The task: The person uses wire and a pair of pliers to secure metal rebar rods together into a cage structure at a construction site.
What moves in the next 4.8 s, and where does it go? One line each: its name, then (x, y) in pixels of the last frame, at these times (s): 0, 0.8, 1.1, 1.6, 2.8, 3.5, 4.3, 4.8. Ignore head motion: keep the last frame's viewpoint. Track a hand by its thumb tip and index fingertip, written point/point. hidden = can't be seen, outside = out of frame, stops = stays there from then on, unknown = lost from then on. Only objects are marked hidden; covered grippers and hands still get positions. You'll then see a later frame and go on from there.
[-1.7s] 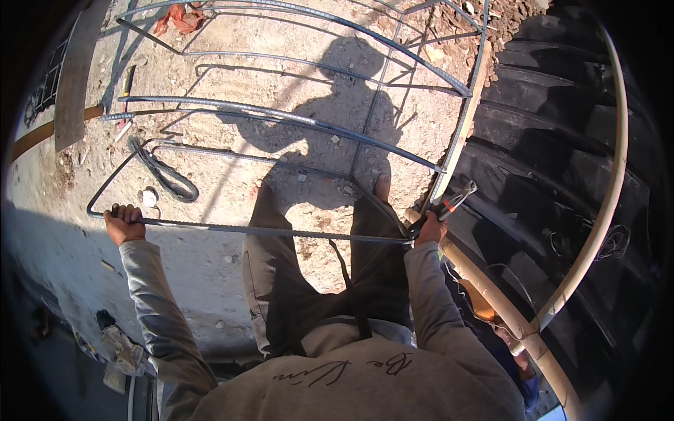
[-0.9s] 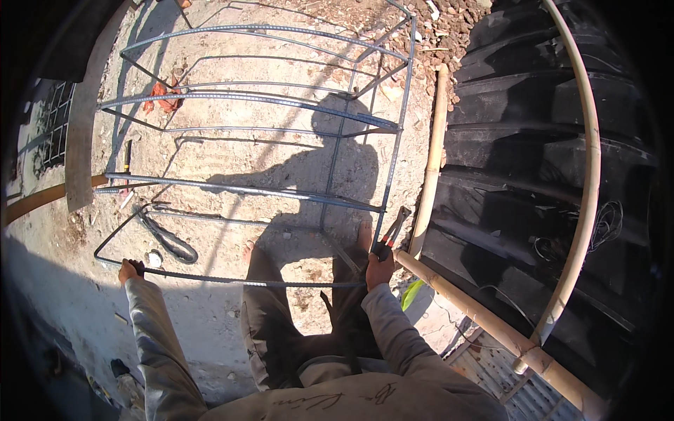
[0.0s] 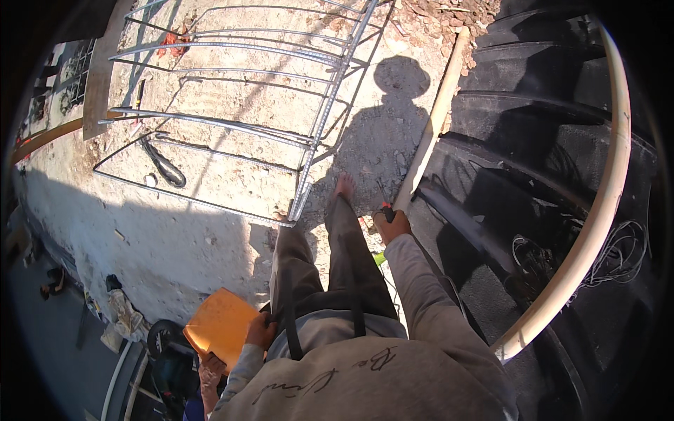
steel rebar cage: (242, 89) (242, 89) (242, 89) (242, 89) (256, 124) (264, 121) (268, 127) (273, 129)
pliers with red and black handles: (386, 208) (386, 151) stops
left hand: (274, 324)/(270, 317) (257, 351)/(256, 344) (254, 345)/(253, 341) (269, 192)/(270, 189) (293, 162)/(304, 170) (293, 161)/(304, 169) (289, 162)/(301, 167) (317, 181)/(317, 179)
right hand: (382, 221)/(394, 216) (339, 327)/(351, 325) (334, 356)/(348, 355) (365, 147)/(353, 137) (292, 139)/(295, 139) (309, 126)/(313, 129) (305, 132)/(308, 134) (303, 131)/(309, 134)

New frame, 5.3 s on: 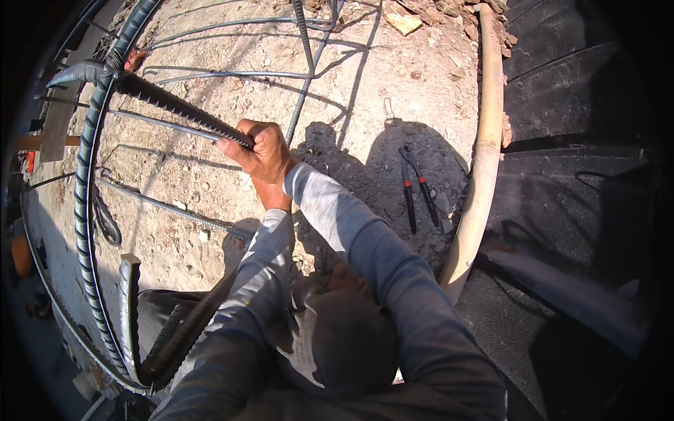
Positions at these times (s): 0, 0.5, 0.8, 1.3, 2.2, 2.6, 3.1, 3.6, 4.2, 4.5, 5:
steel rebar cage: (195, 116) (194, 110) (190, 120) (194, 132) stops
short piece of tie wire: (388, 108) (386, 107) (372, 117) (316, 186) (304, 193) (314, 181) (307, 152) (283, 167) (283, 163) (282, 162) (277, 165)
left hand: (284, 157)/(271, 152) (278, 154)/(278, 157) (277, 158)/(270, 164) (301, 174)/(311, 179) (288, 207)/(294, 208) (289, 202)/(291, 201) (267, 176)/(268, 177) (251, 169)/(249, 169) (265, 150)/(265, 140) (267, 147)/(265, 144) (259, 157)/(257, 159)
right hand: (221, 146)/(244, 151) (388, 112)/(396, 113) (372, 128)/(370, 129) (324, 185)/(325, 179) (321, 193)/(320, 189) (343, 179)/(339, 176) (337, 157)/(335, 153) (305, 158)/(300, 154) (291, 166)/(287, 161) (290, 163)/(290, 160) (286, 169)/(285, 166)

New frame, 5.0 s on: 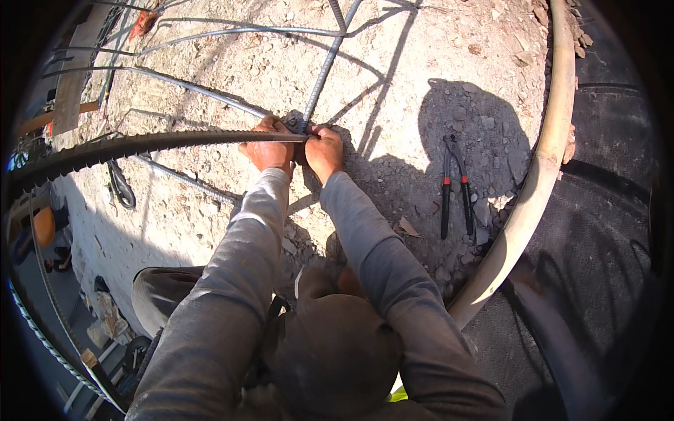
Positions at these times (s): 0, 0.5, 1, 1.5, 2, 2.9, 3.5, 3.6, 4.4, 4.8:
steel rebar cage: (205, 93) (205, 93) (205, 93) (205, 93) (205, 93) (205, 93) (205, 93) (205, 93) (183, 104) (193, 90)
short piece of tie wire: (301, 134) (304, 138) (310, 141) (309, 138) (309, 144) (317, 138) (310, 145) (311, 149) (321, 140) (299, 141)
left hand: (279, 124)/(278, 126) (282, 141)/(282, 144) (295, 147)/(296, 146) (293, 142)/(301, 141) (312, 152)/(308, 152) (303, 136)/(301, 141) (310, 155)/(315, 158) (320, 193)/(325, 193) (193, 127)/(193, 111) (253, 120)/(262, 97)
right hand: (312, 137)/(312, 134) (312, 141)/(312, 137) (318, 141)/(316, 137) (317, 139)/(315, 137) (315, 145)/(314, 143) (322, 145)/(322, 141) (315, 143)/(313, 146) (312, 146)/(311, 145) (325, 142)/(325, 123) (276, 82)/(243, 83)

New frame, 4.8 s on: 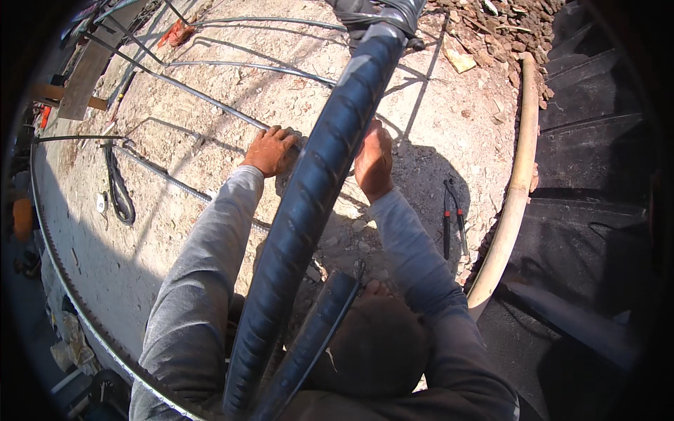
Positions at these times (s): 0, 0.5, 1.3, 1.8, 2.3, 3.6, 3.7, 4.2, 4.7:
steel rebar cage: (237, 114) (244, 136) (251, 147) (260, 132) (284, 124) (301, 119) (302, 119) (294, 118) (234, 110)
short piece of tie wire: (344, 176) (335, 168) hidden hidden hidden (334, 186) (333, 186) (335, 188) hidden
left hand: (284, 156)/(295, 137) (288, 164)/(284, 147) (322, 175)/(327, 160) (299, 121)/(319, 117) (360, 148)/(343, 154) (362, 136)/(356, 143) (362, 137)/(356, 144) (363, 136)/(357, 146) (378, 146)/(365, 150)
right hand: (379, 123)/(337, 117) (357, 126)/(325, 146) (336, 115)/(319, 109) (343, 120)/(327, 114) (349, 123)/(341, 122) (338, 191)/(343, 187) (340, 191)/(343, 186) (339, 189)/(342, 182) (438, 145)/(420, 112)

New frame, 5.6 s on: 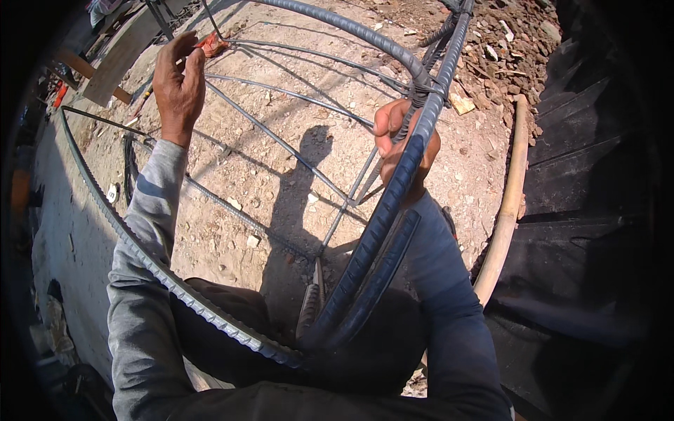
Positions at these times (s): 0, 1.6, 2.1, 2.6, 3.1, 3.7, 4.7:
steel rebar cage: (295, 147) (305, 170) (272, 164) (270, 163) (292, 159) (298, 150) (282, 35)
pliers with red and black handles: (449, 221) (452, 237) (452, 234) (426, 249) (389, 251) (399, 251) (399, 251)
left hand: (199, 50)/(193, 34) (256, 9)/(249, 19) (275, 19)/(258, 12) (277, 20)/(258, 10) (231, 12)/(233, 3) (242, 21)/(240, 17) (59, 154)/(74, 131)
right hand: (433, 121)/(385, 120) (449, 262)/(460, 248) (448, 255)/(461, 246) (422, 260)/(424, 253) (388, 270)/(388, 267) (520, 167)/(494, 133) (380, 127)/(411, 134)

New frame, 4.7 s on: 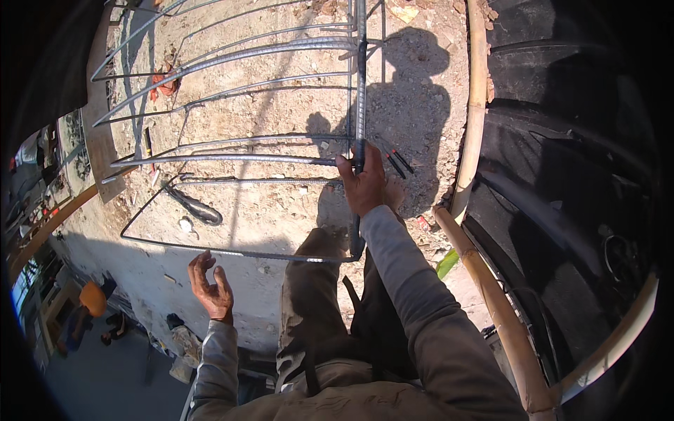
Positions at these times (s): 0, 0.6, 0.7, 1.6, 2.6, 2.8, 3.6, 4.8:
steel rebar cage: (247, 116) (247, 111) (248, 112) (249, 120) (204, 126) (252, 127) (248, 124) (237, 113)
left hand: (216, 267)/(208, 254) (206, 163)/(199, 162) (199, 166)/(191, 164) (186, 190)/(181, 182) (121, 189)/(113, 177) (124, 186)/(109, 181) (193, 241)/(172, 226) (199, 230)/(176, 219)
right hand: (340, 160)/(358, 144) (360, 172)/(380, 155) (369, 173)/(385, 156) (388, 173)/(391, 169) (405, 162)/(410, 162) (399, 164)/(404, 160) (377, 162)/(380, 162) (390, 212)/(420, 194)

